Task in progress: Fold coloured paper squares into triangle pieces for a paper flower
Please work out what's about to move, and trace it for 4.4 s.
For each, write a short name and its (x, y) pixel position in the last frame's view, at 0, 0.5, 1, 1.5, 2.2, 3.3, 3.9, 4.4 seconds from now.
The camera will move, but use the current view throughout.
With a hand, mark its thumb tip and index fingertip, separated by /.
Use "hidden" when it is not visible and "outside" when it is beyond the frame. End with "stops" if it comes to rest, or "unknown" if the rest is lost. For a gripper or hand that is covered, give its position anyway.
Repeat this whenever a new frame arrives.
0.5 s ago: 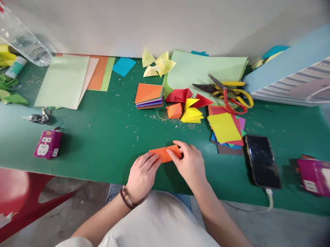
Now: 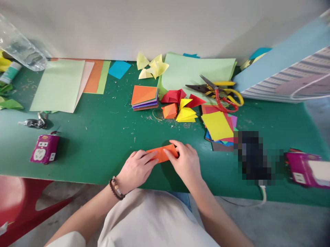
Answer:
folded orange paper square: (161, 154) (161, 149) (162, 148) (163, 147) (163, 147) (159, 149) stops
left hand: (153, 166)/(159, 162) (163, 169)/(163, 158) (160, 161)/(162, 159) (161, 160)/(163, 157) (161, 160)/(165, 157) (165, 162)/(160, 154) (165, 162)/(161, 145) (158, 153)/(161, 146)
right hand: (167, 150)/(171, 143) (172, 141)/(172, 133) (171, 139)/(167, 137) (174, 154)/(171, 150) (174, 149)/(173, 149) (165, 135)/(164, 134) (164, 147)/(167, 148) (167, 163)/(170, 166)

